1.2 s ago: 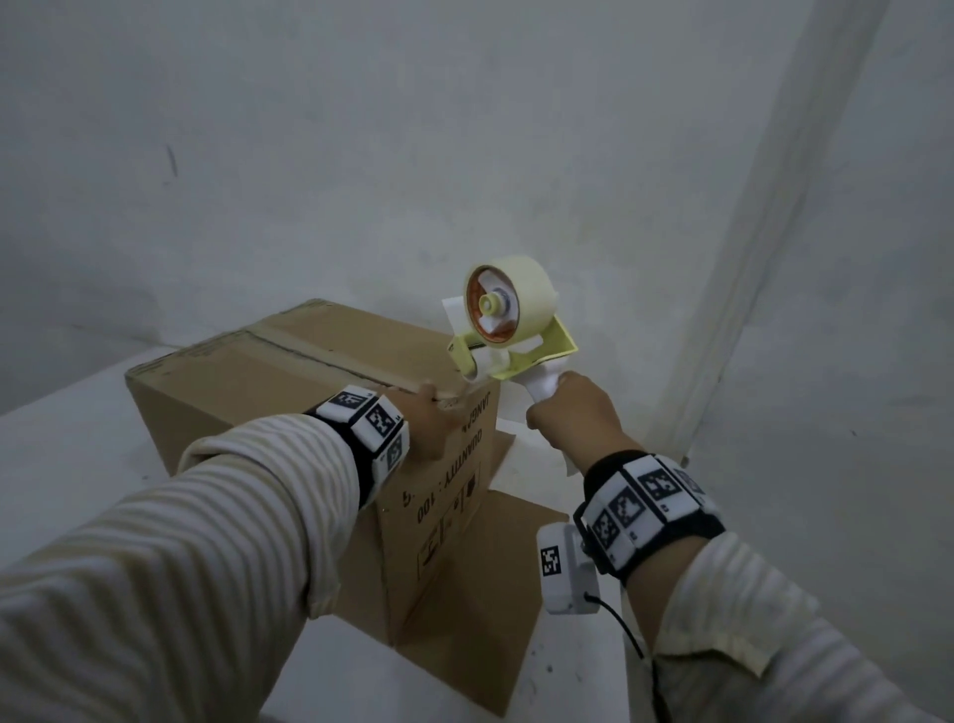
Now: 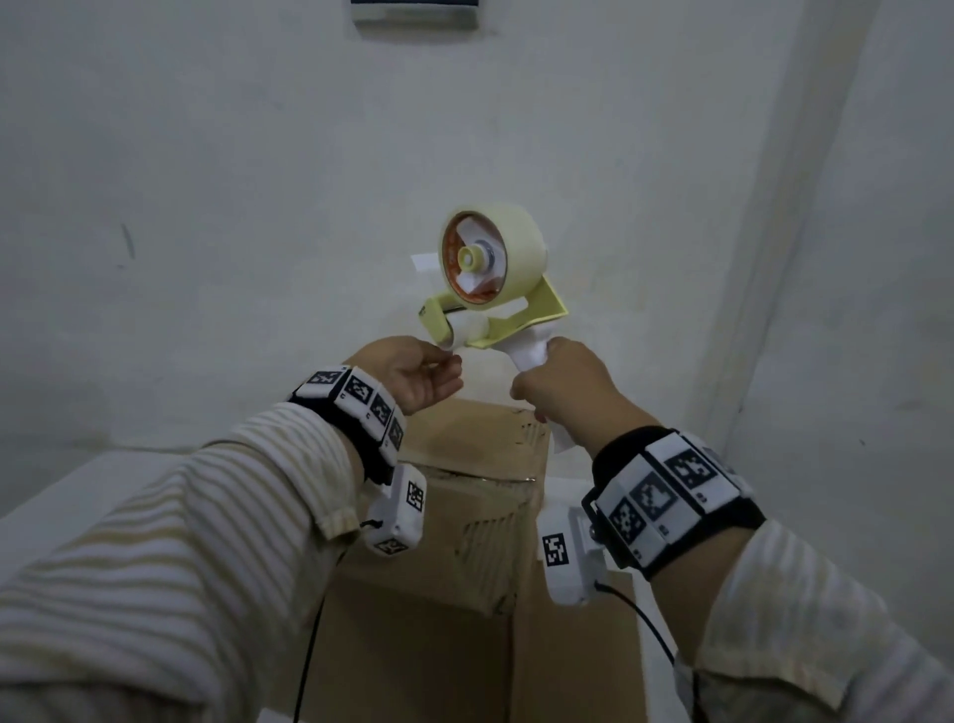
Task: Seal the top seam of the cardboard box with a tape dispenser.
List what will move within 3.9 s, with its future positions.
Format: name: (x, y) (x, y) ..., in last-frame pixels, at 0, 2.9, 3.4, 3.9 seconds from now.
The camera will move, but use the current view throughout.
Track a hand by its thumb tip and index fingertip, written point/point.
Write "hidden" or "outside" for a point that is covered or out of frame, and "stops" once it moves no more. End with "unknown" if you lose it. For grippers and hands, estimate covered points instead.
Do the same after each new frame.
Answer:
yellow and white tape dispenser: (498, 303) (523, 385) (534, 402) (532, 415)
left hand: (446, 359)/(454, 362) (483, 522)/(496, 483) unknown
right hand: (516, 387)/(528, 377) (524, 444)/(518, 446) (513, 459)/(524, 458) (532, 480)/(530, 505)

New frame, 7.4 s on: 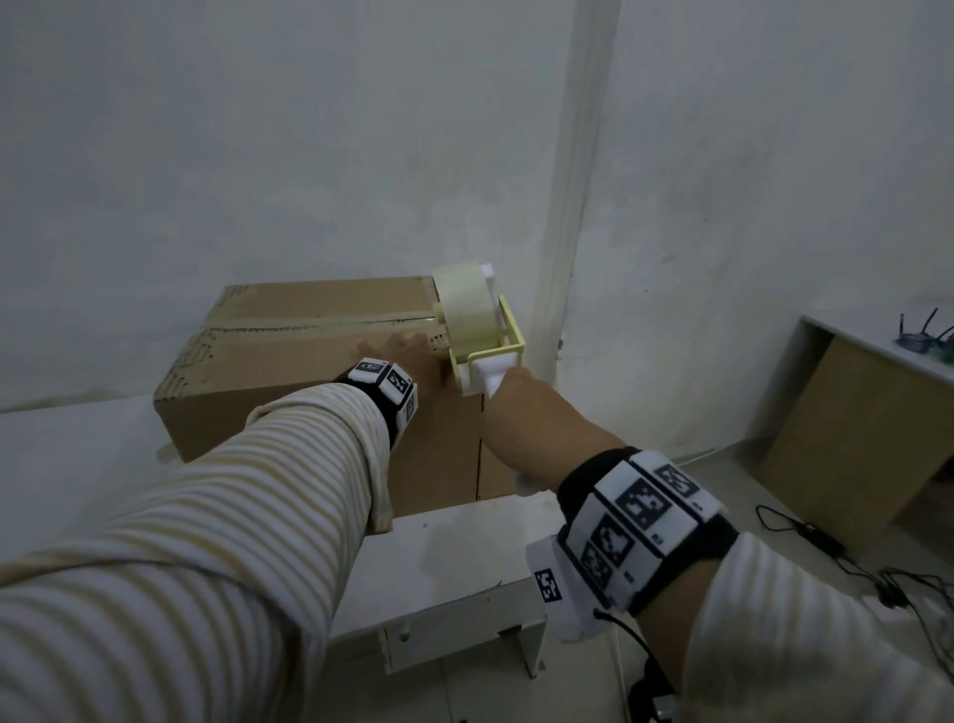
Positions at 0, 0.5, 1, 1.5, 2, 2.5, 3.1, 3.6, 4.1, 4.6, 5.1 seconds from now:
yellow and white tape dispenser: hidden (520, 354) (518, 289) (442, 267) (282, 226) (200, 209) (158, 207) (167, 202) (182, 210) (181, 221) (183, 232)

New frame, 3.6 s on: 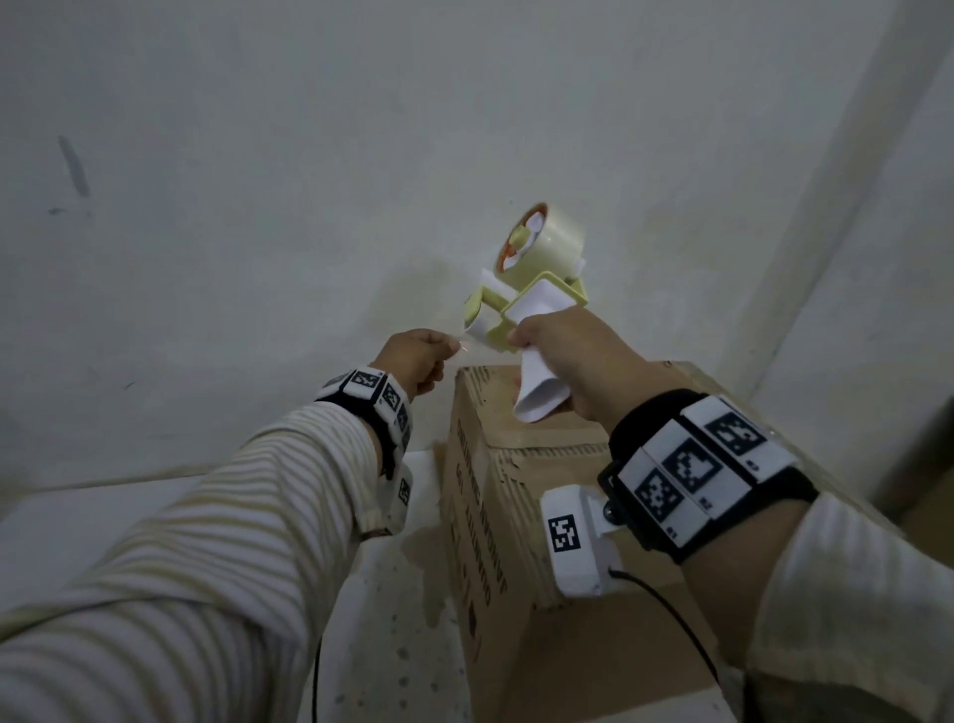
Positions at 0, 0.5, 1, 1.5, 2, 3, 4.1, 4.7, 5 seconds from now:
yellow and white tape dispenser: (528, 294) (504, 294) (497, 308) (486, 319) (485, 323) (483, 330) (497, 342) (511, 351) (512, 358)
left hand: (457, 344)/(455, 347) (458, 357)/(446, 377) (445, 399)/(443, 414) (446, 393)/(442, 420) (404, 415)/(417, 399) (453, 376)/(465, 375) (465, 378)/(477, 376) (477, 382)/(482, 385) (466, 386)/(470, 390)
right hand: (503, 334)/(520, 338) (497, 340)/(505, 339) (497, 353)/(506, 357) (499, 367)/(501, 379) (490, 389)/(498, 383) (488, 385)/(494, 392) (483, 400)/(502, 402) (504, 418)/(521, 407) (504, 433)/(521, 416)

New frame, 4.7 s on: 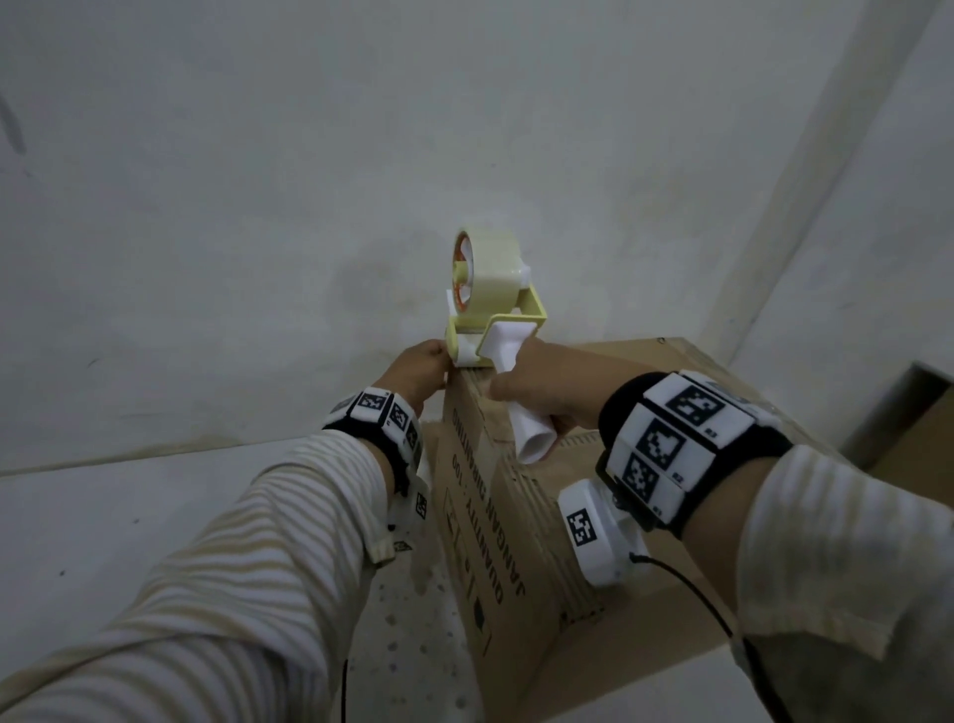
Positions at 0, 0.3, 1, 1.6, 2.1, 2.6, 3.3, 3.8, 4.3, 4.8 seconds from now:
yellow and white tape dispenser: (495, 319) (497, 327) (504, 325) (545, 393) (564, 426) (663, 580) outside outside outside outside
left hand: (460, 353)/(465, 356) (448, 357)/(453, 361) (460, 359)/(469, 351) (463, 364)/(470, 368) (471, 396)/(476, 382) (496, 450)/(499, 426) (535, 517)/(532, 474) (530, 529)/(507, 506) (535, 578)/(530, 543) (564, 639)/(544, 558)
right hand: (488, 387)/(506, 376) (488, 402)/(505, 385) (511, 383)/(508, 392) (543, 445)/(567, 463) (554, 480)/(566, 492) (616, 624)/(650, 614) outside outside outside outside

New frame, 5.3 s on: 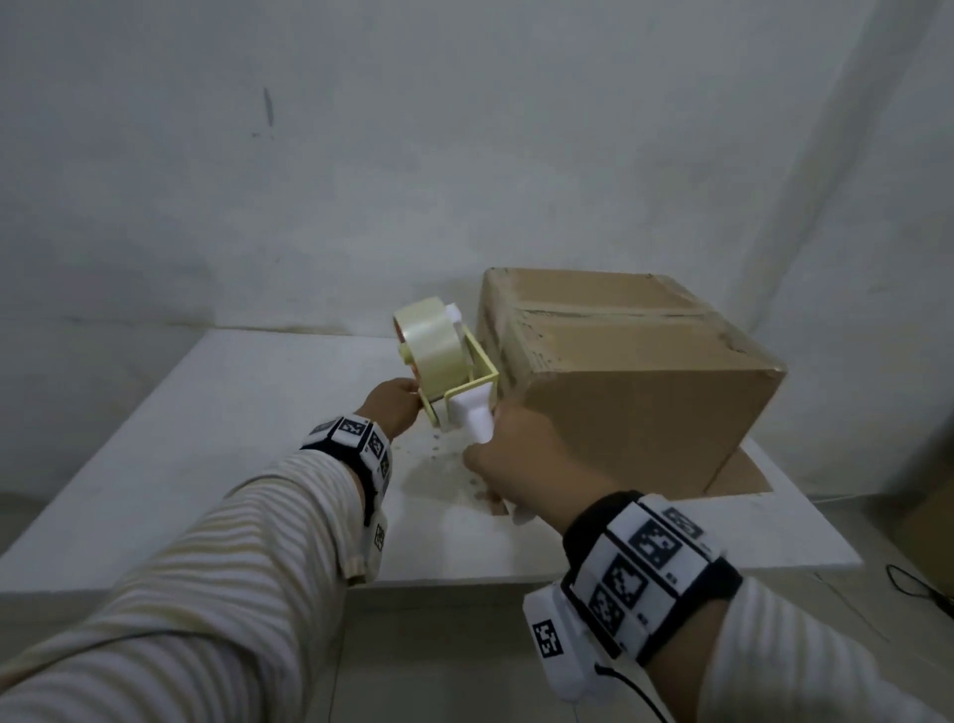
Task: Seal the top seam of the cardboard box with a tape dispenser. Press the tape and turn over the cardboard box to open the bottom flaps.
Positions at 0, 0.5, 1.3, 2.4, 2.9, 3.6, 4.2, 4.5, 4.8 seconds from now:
yellow and white tape dispenser: (450, 382) (347, 397) (349, 385) stops
left hand: (419, 398)/(425, 397) (302, 431)/(297, 434) (300, 422)/(295, 416) (533, 318)/(518, 305) (533, 327)/(511, 314) (521, 304)/(502, 301) (545, 366)/(521, 311) (633, 336)/(598, 327) (732, 343)/(712, 330)
right hand: (472, 449)/(477, 433) (345, 427)/(368, 410) (347, 414)/(366, 403) (533, 361)/(522, 330) (528, 366)/(527, 330) (515, 356)/(524, 320) (560, 365)/(567, 325) (642, 368)/(643, 329) (739, 351)/(723, 345)

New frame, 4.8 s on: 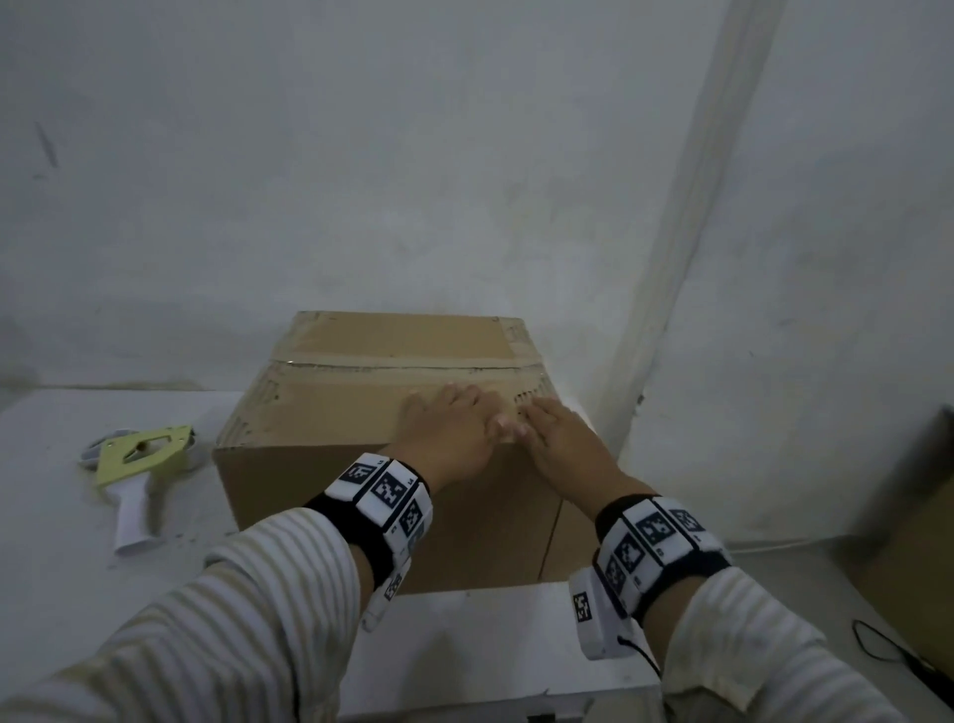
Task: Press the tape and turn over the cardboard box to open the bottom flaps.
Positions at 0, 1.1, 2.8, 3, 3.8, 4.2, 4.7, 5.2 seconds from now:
left hand: (502, 412)/(499, 392) (534, 406)/(530, 407) (376, 396)/(339, 371) (376, 396)/(363, 365) (325, 382)/(320, 383) (207, 384)/(238, 396) (227, 388)/(243, 389) (212, 268)/(226, 326)
right hand: (516, 421)/(518, 409) (536, 395)/(537, 389) (467, 395)/(469, 394) (413, 389)/(414, 384) (462, 394)/(497, 399) (516, 410)/(545, 405) (509, 406)/(559, 395) (502, 322)/(566, 290)

